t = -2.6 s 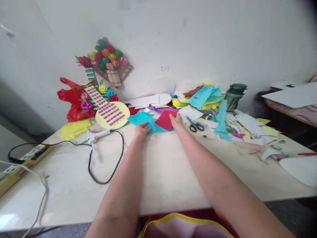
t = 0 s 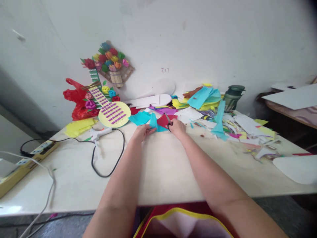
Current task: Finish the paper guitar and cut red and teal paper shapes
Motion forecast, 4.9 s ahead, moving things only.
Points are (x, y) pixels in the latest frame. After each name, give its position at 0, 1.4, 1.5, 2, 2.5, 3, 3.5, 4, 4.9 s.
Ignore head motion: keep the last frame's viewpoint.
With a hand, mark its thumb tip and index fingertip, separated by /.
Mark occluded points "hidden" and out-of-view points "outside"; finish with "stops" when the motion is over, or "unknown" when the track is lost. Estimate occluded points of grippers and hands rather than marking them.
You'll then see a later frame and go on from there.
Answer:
black-handled scissors: (169, 124) (165, 125) (166, 128) (168, 131) (164, 130) stops
right hand: (167, 125)/(170, 123) (160, 124)/(165, 129) (161, 128)/(167, 131) (163, 129)/(167, 134) (158, 129)/(163, 133) (156, 130)/(163, 133) (156, 131)/(163, 134) (159, 125)/(161, 133) (157, 125)/(159, 133)

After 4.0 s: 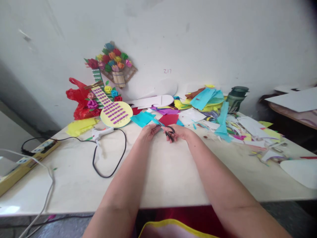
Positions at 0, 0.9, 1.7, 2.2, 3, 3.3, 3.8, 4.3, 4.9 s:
right hand: (162, 126)/(164, 133) (159, 125)/(162, 133) (158, 125)/(161, 133) (157, 127)/(161, 133) (158, 126)/(161, 133) (157, 127)/(161, 133) (156, 129)/(162, 134) (158, 127)/(162, 133) (157, 124)/(159, 133)

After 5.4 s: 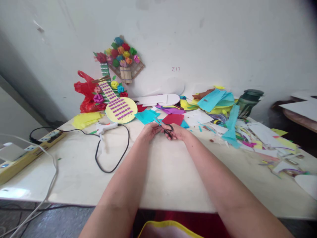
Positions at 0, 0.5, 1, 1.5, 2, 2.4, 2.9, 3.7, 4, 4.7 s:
right hand: (162, 123)/(163, 132) (161, 124)/(162, 132) (160, 125)/(163, 132) (161, 124)/(163, 131) (163, 124)/(165, 132) (162, 123)/(164, 132) (161, 123)/(163, 131) (159, 127)/(163, 132) (159, 129)/(163, 132) (160, 125)/(162, 132)

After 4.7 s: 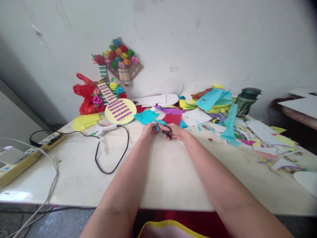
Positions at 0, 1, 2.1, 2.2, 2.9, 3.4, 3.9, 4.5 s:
left hand: (157, 124)/(156, 124) (155, 124)/(151, 126) (155, 123)/(151, 125) (155, 123)/(151, 125) (154, 122)/(151, 124) (154, 121)/(151, 122) stops
right hand: (159, 125)/(161, 132) (162, 122)/(165, 132) (155, 125)/(161, 128) (155, 125)/(162, 126) (155, 130)/(160, 130) (158, 133)/(160, 130) (160, 162)/(151, 148) (167, 140)/(161, 138)

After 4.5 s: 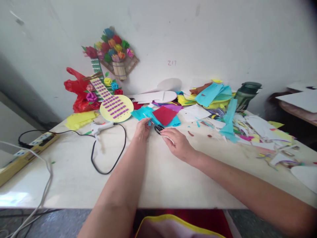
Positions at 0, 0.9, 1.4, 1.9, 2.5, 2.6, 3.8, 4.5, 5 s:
black-handled scissors: (157, 127) (159, 122) (160, 122) (159, 124) (159, 125) (159, 125) (164, 129) (163, 129) (174, 115)
red paper piece: (165, 115) (165, 115) (165, 115) (165, 115) (165, 115) (165, 115) (165, 115) (165, 115) (167, 121)
teal paper sheet: (173, 122) (173, 122) (173, 122) (173, 122) (173, 122) (173, 122) (173, 122) (173, 122) (157, 126)
right hand: (165, 138)/(159, 136) (153, 124)/(158, 128) (156, 118)/(158, 125) (154, 119)/(158, 126) (152, 120)/(157, 126) (152, 121)/(157, 127) (158, 131)/(164, 133) (159, 132)/(165, 134) (169, 117)/(173, 118)

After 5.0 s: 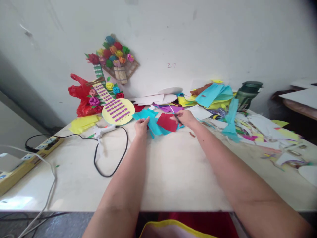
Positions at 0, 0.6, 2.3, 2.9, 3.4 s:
black-handled scissors: (175, 116) (170, 119) (186, 118) (185, 113) (187, 114)
teal paper sheet: (158, 128) (163, 131) (177, 120) (179, 117) (169, 113)
left hand: (150, 117)/(145, 122) (154, 124)/(150, 126) (172, 119)/(172, 120) (175, 116)/(178, 117) (167, 114)/(168, 113)
right hand: (170, 118)/(174, 119) (176, 122)/(173, 119) (181, 113)/(183, 118) (179, 116)/(182, 110) (181, 112)/(184, 111)

